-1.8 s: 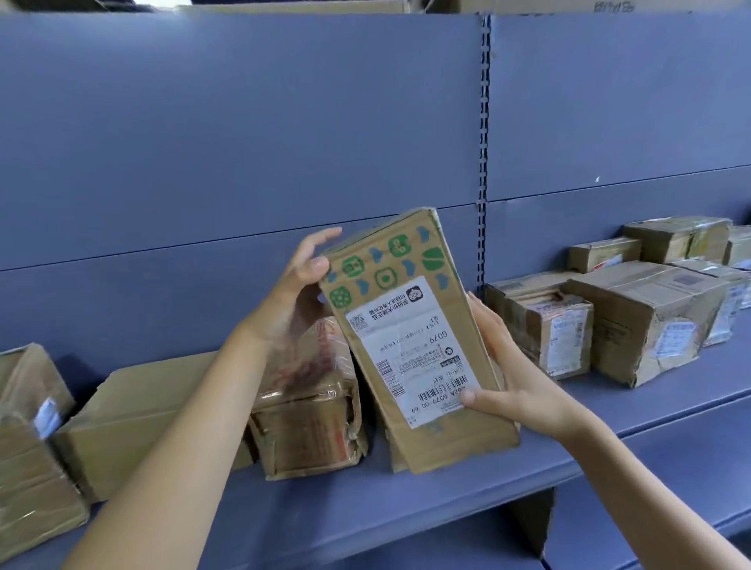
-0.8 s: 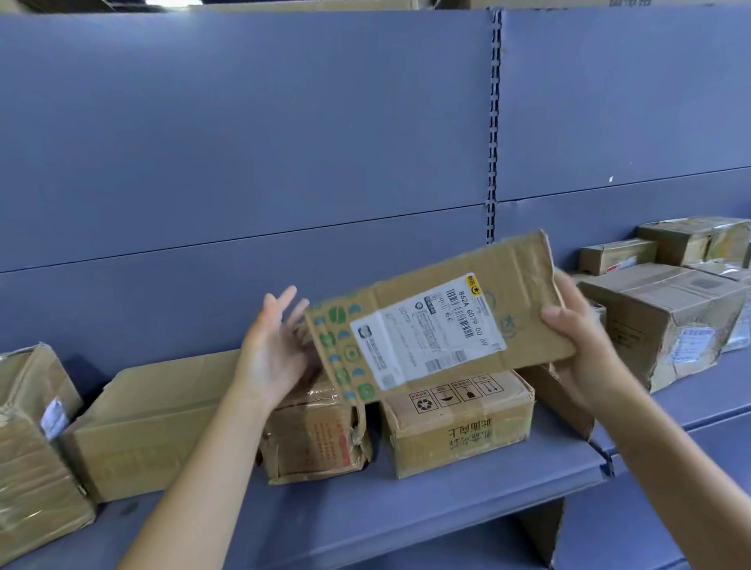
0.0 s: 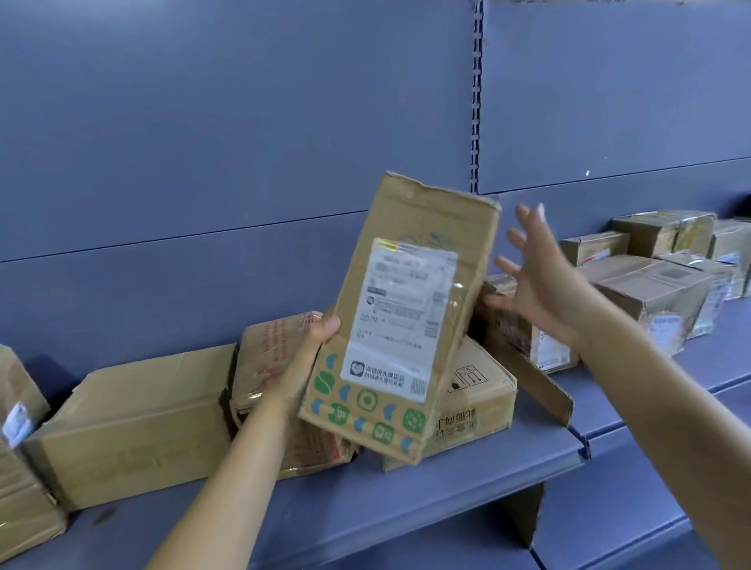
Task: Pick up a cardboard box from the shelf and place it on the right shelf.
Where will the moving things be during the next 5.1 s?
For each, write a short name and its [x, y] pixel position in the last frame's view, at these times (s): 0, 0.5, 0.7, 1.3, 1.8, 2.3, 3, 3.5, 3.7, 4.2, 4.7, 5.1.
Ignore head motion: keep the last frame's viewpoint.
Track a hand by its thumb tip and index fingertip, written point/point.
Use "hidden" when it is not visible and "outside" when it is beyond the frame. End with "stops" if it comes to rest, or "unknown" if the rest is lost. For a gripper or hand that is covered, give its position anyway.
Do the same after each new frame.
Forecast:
tall cardboard box with green icons: [399, 317] [429, 299] [483, 308] outside outside outside outside outside outside outside outside outside
left hand: [344, 319]/[357, 338] [382, 312]/[384, 306] [403, 315]/[412, 313] [667, 360]/[698, 365] outside outside outside outside outside outside/[747, 295] outside [749, 282]/[712, 236]
right hand: [524, 203]/[507, 206] [452, 344]/[451, 299] [506, 355]/[502, 309] outside outside outside outside outside outside outside outside/[740, 278] outside/[737, 280]

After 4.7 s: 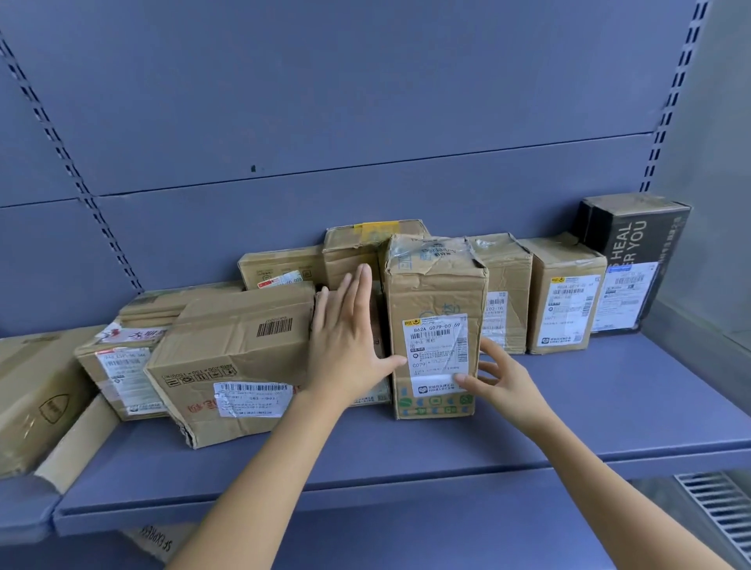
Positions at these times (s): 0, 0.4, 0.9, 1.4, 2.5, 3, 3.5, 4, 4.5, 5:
left hand: [408, 359]/[366, 263] [409, 349]/[380, 275] [407, 354]/[375, 279] [366, 367]/[322, 314] outside outside outside outside outside outside
right hand: [452, 374]/[463, 335] [453, 376]/[459, 336] [454, 377]/[462, 333] [441, 371]/[450, 318] outside outside outside outside outside outside

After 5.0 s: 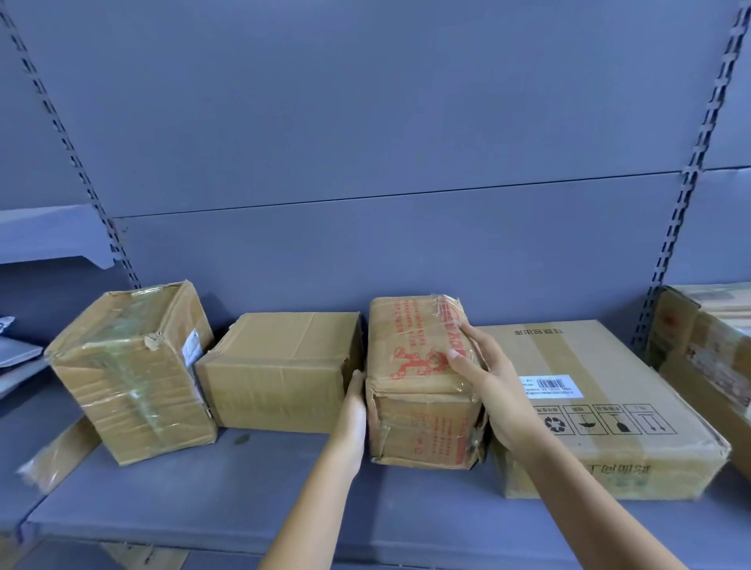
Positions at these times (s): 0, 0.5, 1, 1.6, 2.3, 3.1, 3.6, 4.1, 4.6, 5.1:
worn cardboard box with red print: [422, 381] [449, 333] [413, 344] [421, 336] [438, 311] [427, 331] [567, 428] hidden hidden hidden
left hand: [363, 364]/[395, 374] [383, 329]/[374, 310] [365, 304]/[358, 281] [370, 306]/[367, 289] [380, 317]/[361, 289] [404, 344]/[391, 319] [495, 434]/[506, 395] unknown
right hand: [445, 350]/[453, 322] [521, 346]/[504, 329] [493, 328]/[452, 328] [493, 330]/[460, 320] [512, 339]/[482, 337] [499, 328]/[463, 333] [715, 492]/[624, 437] unknown

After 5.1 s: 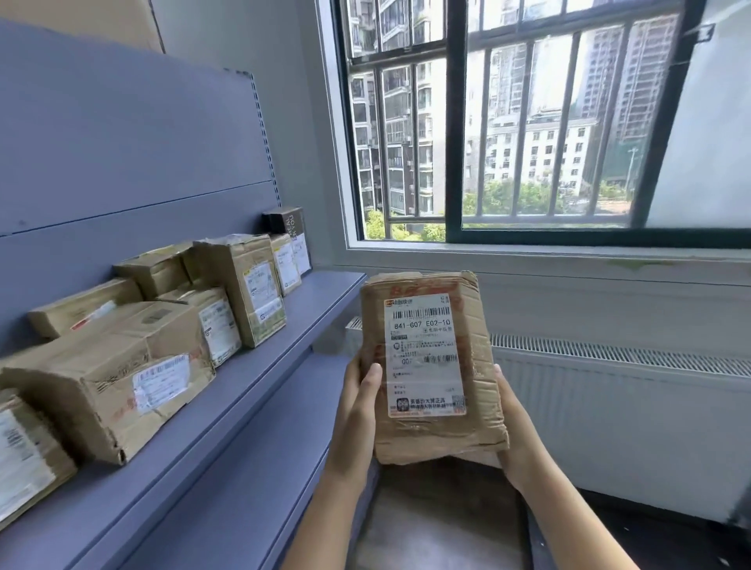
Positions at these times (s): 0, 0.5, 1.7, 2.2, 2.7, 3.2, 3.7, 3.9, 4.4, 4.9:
worn cardboard box with red print: [432, 367] [413, 309] [307, 275] [276, 287] [282, 295] [269, 304] [264, 302] [263, 303] [255, 301] [255, 301]
left hand: [386, 361]/[387, 345] [370, 287]/[373, 276] [316, 241]/[311, 235] [315, 241]/[293, 244] [327, 249]/[306, 258] [310, 270]/[279, 282] [299, 278]/[264, 280] [299, 280]/[264, 282] [307, 283]/[273, 289] [304, 374]/[277, 378]
right hand: [484, 364]/[453, 364] [442, 291]/[423, 296] [348, 238]/[332, 245] [325, 242]/[313, 250] [337, 243]/[321, 239] [324, 265]/[312, 254] [325, 264]/[307, 257] [321, 268]/[308, 256] [326, 273]/[315, 255] [306, 357]/[274, 357]

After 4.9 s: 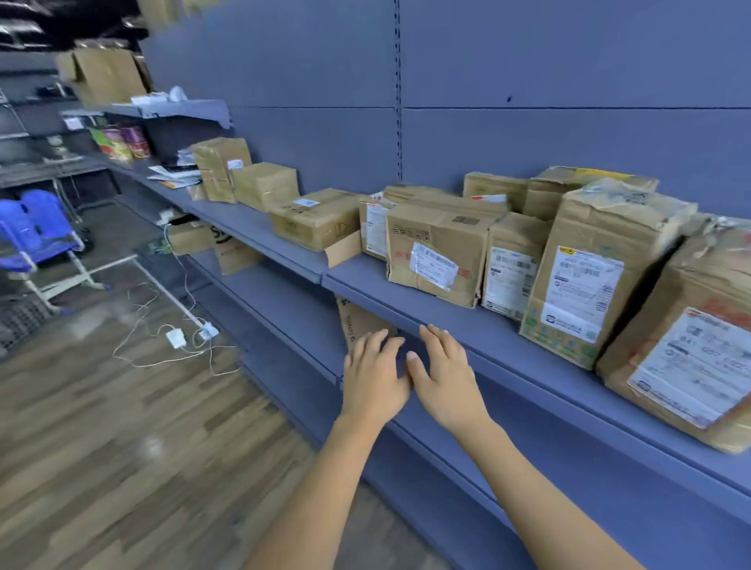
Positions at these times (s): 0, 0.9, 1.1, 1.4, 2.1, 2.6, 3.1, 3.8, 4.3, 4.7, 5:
flat cardboard box with handling symbols: [319, 217] [319, 217] [319, 217] [319, 217] [315, 213] [312, 208] [287, 197] [244, 161] [254, 180] [264, 196] [237, 195]
left hand: [406, 360]/[402, 333] [246, 292]/[244, 279] [245, 265]/[242, 254] [259, 228]/[256, 217] [301, 202]/[305, 204] [297, 201]/[304, 196] [259, 206]/[279, 210] [246, 190]/[236, 172] [235, 232]/[233, 187] [231, 208]/[241, 193] [224, 173]/[248, 171]
right hand: [412, 351]/[421, 321] [248, 283]/[262, 270] [246, 258]/[259, 247] [262, 227]/[271, 217] [328, 209]/[344, 208] [321, 208]/[344, 203] [299, 219]/[313, 205] [231, 177]/[256, 170] [239, 190]/[270, 184] [241, 197]/[280, 194] [230, 200]/[269, 189]

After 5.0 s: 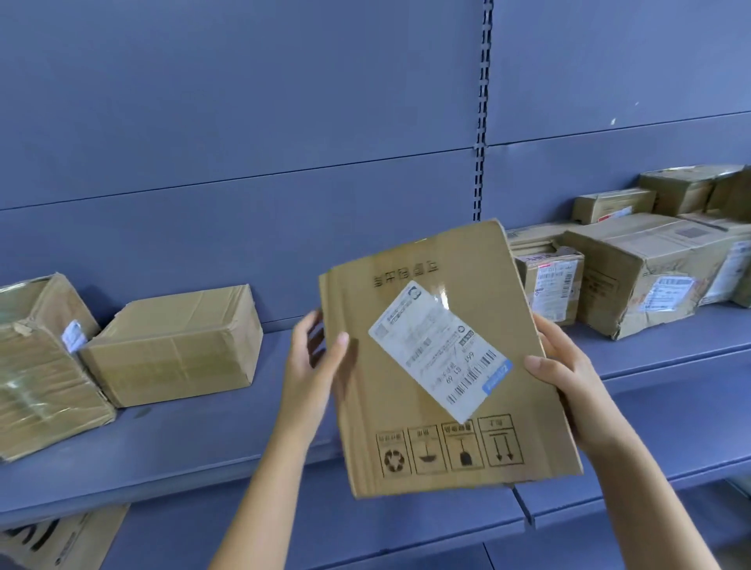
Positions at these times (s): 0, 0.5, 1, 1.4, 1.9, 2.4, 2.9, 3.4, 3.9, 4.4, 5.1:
flat cardboard box with handling symbols: [446, 358] [405, 342] [481, 274] [650, 383] outside outside outside outside outside outside outside
left hand: [346, 334]/[334, 309] [265, 297]/[295, 292] [356, 316]/[376, 315] [497, 322]/[527, 332] outside outside outside outside outside outside outside
right hand: [525, 366]/[509, 306] [561, 304]/[532, 296] [535, 361]/[592, 351] outside outside unknown

